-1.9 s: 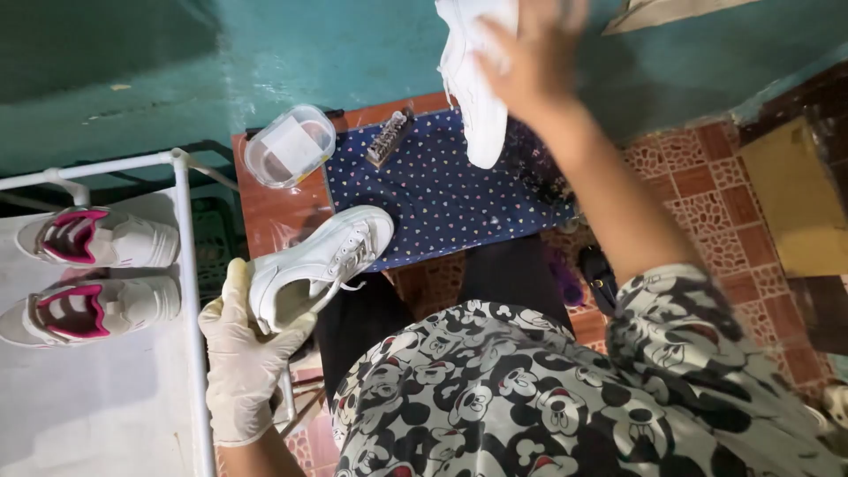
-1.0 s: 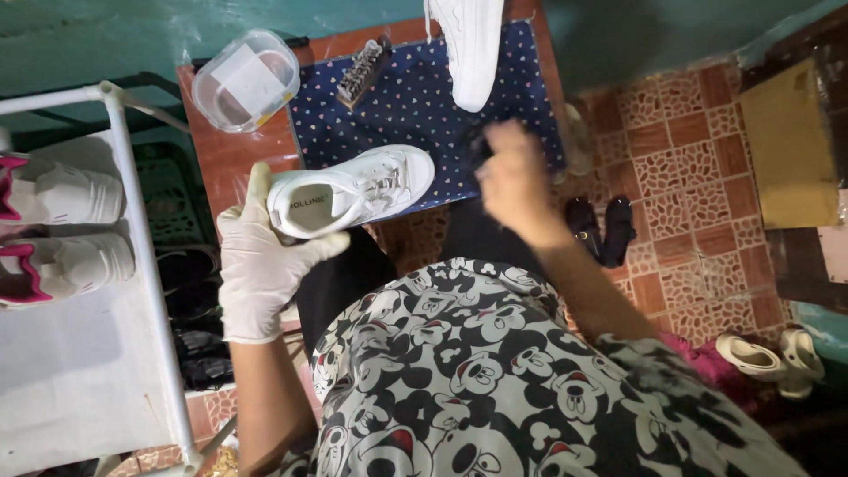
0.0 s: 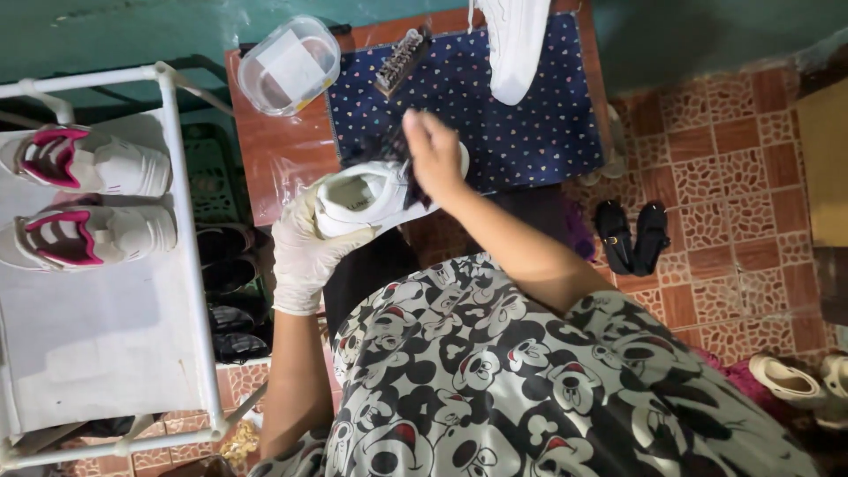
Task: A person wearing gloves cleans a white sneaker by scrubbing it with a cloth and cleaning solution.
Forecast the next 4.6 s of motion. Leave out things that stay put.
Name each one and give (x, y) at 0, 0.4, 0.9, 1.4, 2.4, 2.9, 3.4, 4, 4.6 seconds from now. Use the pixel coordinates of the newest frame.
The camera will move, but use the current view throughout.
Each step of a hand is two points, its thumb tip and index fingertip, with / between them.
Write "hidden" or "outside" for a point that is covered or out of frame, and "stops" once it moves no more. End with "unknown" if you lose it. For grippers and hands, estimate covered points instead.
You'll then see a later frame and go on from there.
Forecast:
white sneaker: (384, 192) (380, 185) (384, 185) (376, 168) (391, 191) (397, 192) (407, 187) (410, 186) (415, 186)
dark patterned cloth: (396, 151) (424, 116) (471, 109) (451, 134) (422, 163) (449, 143) (441, 169) (436, 179) (461, 150)
left hand: (376, 232)/(344, 178) (353, 225)/(322, 172) (330, 222)/(314, 164) (337, 199)/(311, 166) (369, 248)/(302, 191) (377, 249)/(309, 193) (394, 242)/(343, 179) (399, 242)/(355, 180) (402, 248)/(351, 186)
right hand: (410, 122)/(406, 133) (428, 130)/(433, 127) (495, 113)/(485, 123) (468, 136)/(461, 123) (430, 197)/(405, 185) (452, 165)/(446, 146) (439, 188)/(437, 188) (436, 191)/(436, 190) (452, 160)/(456, 161)

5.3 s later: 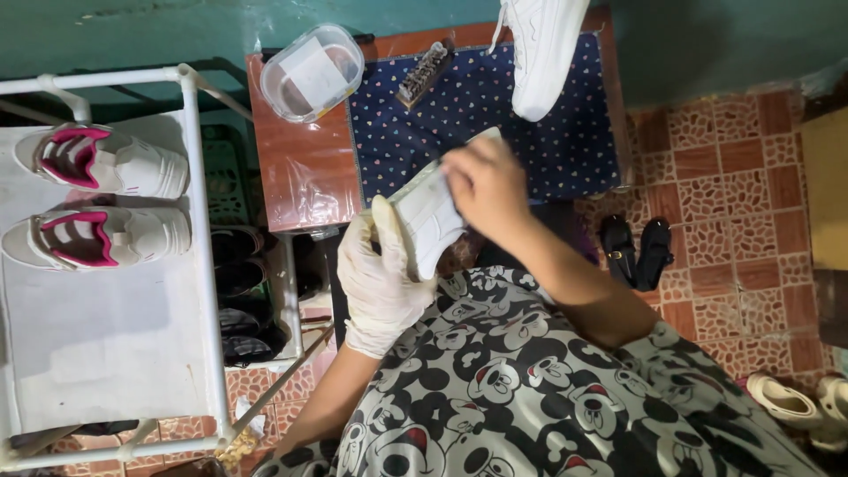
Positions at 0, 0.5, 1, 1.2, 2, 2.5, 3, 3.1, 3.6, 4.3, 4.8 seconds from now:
white sneaker: (432, 204) (429, 203) (442, 200) (441, 201) (426, 203) (412, 207) (409, 209) (408, 211) (395, 181) (417, 185) (416, 179)
dark patterned cloth: (453, 170) (446, 180) (478, 180) (469, 193) (480, 167) (490, 145) (481, 159) (479, 160) (486, 152) (388, 210) (391, 206)
left hand: (414, 261)/(377, 200) (411, 257)/(375, 198) (414, 256)/(393, 198) (413, 255)/(397, 199) (400, 262)/(360, 203) (381, 266)/(320, 207) (389, 273)/(316, 214) (375, 250)/(332, 215) (400, 239)/(337, 218) (369, 210)/(384, 202) (368, 199)/(392, 189)
right hand: (449, 167)/(448, 165) (439, 198)/(435, 196) (473, 193)/(475, 191) (474, 205)/(467, 203) (477, 171)/(477, 169) (489, 147)/(487, 146) (483, 143)/(483, 137) (480, 146)/(481, 140) (487, 142)/(486, 134) (385, 228)/(380, 226) (390, 223)/(386, 215)

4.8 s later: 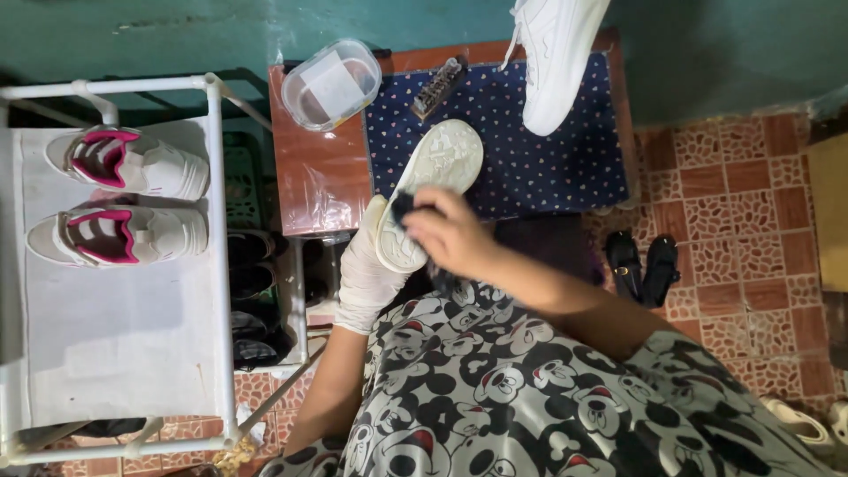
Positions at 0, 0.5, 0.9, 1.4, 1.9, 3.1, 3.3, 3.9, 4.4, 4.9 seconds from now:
white sneaker: (432, 183) (425, 199) (436, 175) (430, 192) (432, 190) (430, 212) (426, 214) (441, 194) (442, 189) (441, 186)
dark patterned cloth: (405, 209) (420, 178) (402, 199) (426, 168) (432, 161) (428, 192) (427, 196) (477, 150) (457, 178) (454, 187)
left hand: (385, 201)/(409, 192) (390, 204)/(407, 199) (409, 195)/(419, 196) (397, 192)/(414, 188) (389, 190)/(411, 183) (410, 231)/(389, 215) (407, 231)/(388, 226) (419, 217)/(417, 195) (407, 196)/(399, 168) (408, 199)/(397, 173)
right hand: (405, 226)/(401, 218) (427, 188)/(422, 191) (410, 210)/(405, 209) (430, 176)/(427, 177) (435, 168)/(431, 168) (456, 159)/(452, 165) (433, 204)/(426, 207) (482, 161)/(478, 155) (463, 192)/(452, 189) (464, 203)/(451, 196)

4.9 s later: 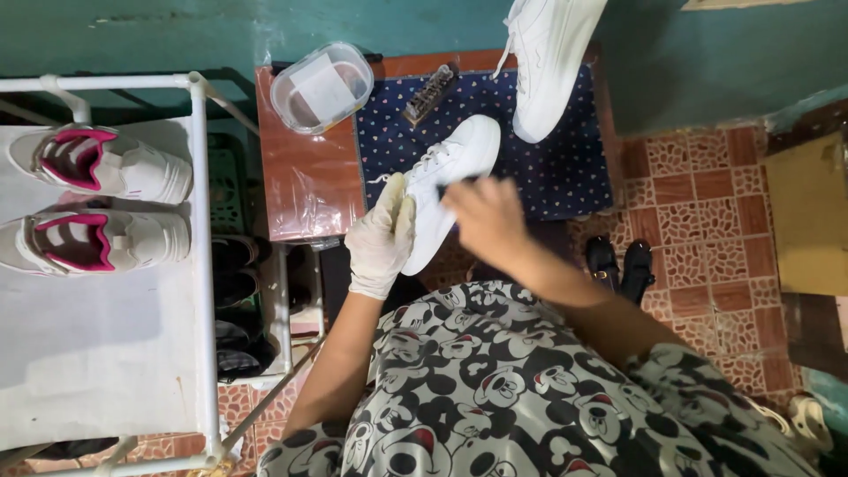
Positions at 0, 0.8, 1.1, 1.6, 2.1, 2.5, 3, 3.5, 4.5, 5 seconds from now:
white sneaker: (439, 189) (442, 186) (440, 187) (453, 188) (424, 199) (425, 202) (429, 198) (431, 208) (418, 215) (414, 218)
dark patterned cloth: (450, 191) (441, 222) (456, 198) (432, 218) (469, 176) (491, 163) (485, 233) (479, 177) (447, 184) (449, 186)
left hand: (405, 202)/(396, 176) (401, 199)/(388, 174) (399, 199)/(388, 174) (412, 212)/(405, 190) (398, 229)/(410, 198) (398, 218)/(338, 170) (426, 204)/(392, 158) (426, 235)/(403, 201) (402, 211)/(371, 170) (389, 220)/(350, 168)
right hand: (460, 207)/(447, 200) (449, 233)/(439, 233) (468, 204)/(460, 203) (436, 235)/(422, 230) (469, 192)/(464, 179) (489, 177)/(485, 158) (485, 242)/(475, 229) (471, 178)/(468, 162) (437, 179)/(440, 168) (438, 127)/(435, 140)

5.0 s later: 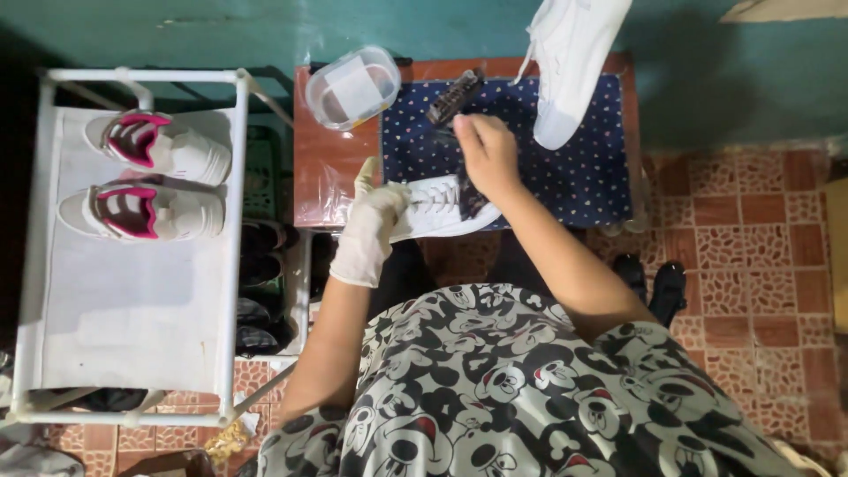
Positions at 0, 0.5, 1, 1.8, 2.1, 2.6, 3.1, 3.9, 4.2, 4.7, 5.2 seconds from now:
white sneaker: (431, 209) (425, 208) (434, 206) (434, 200) (426, 205) (426, 204) (401, 186) (418, 205) (418, 187) (427, 185) (427, 187)
dark patterned cloth: (465, 179) (429, 221) (434, 215) (434, 209) (456, 173) (469, 190) (450, 158) (475, 179) (445, 163) (451, 168) (486, 140)
left hand: (405, 209)/(373, 158) (384, 199)/(362, 151) (377, 196)/(347, 157) (385, 195)/(347, 155) (390, 196)/(352, 150) (387, 196)/(358, 153) (423, 219)/(420, 193) (402, 245)/(350, 183) (416, 227)/(349, 178) (412, 232)/(352, 187) (408, 230)/(367, 188)
right hand: (457, 120)/(455, 134) (384, 167)/(398, 189) (377, 180)/(392, 188) (378, 168)/(400, 180) (461, 114)/(454, 151) (461, 130)/(463, 158) (459, 128)/(455, 143) (415, 154)/(440, 158) (394, 149)/(407, 136) (375, 152)/(393, 166) (411, 127)/(437, 140)

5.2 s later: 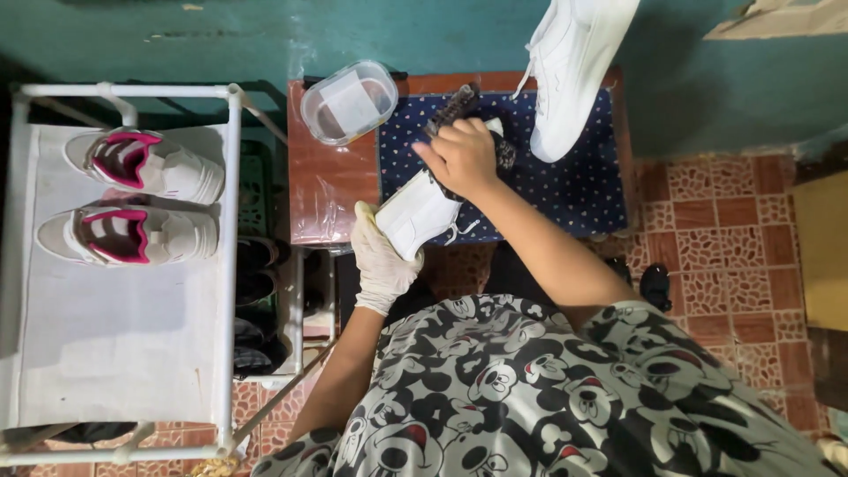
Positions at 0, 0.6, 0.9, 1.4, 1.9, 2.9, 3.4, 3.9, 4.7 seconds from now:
white sneaker: (429, 203) (439, 176) (446, 179) (418, 214) (417, 212) (404, 219) (401, 217) (403, 213) (423, 195)
dark patterned cloth: (488, 156) (447, 211) (420, 221) (457, 175) (495, 155) (452, 153) (441, 156) (444, 141) (392, 216)
left hand: (411, 246)/(369, 206) (404, 245)/(360, 214) (418, 251)/(356, 208) (402, 261)/(348, 199) (397, 252)/(346, 196) (381, 260)/(335, 205) (377, 256)/(330, 204) (373, 260)/(324, 209) (392, 238)/(367, 222)
right hand: (413, 145)/(439, 157) (362, 219)/(372, 207) (370, 172)/(388, 194) (434, 143)/(451, 154) (515, 100)/(498, 137) (454, 125)/(450, 146) (432, 151)/(438, 149) (447, 132)/(442, 113) (369, 208)/(386, 203)

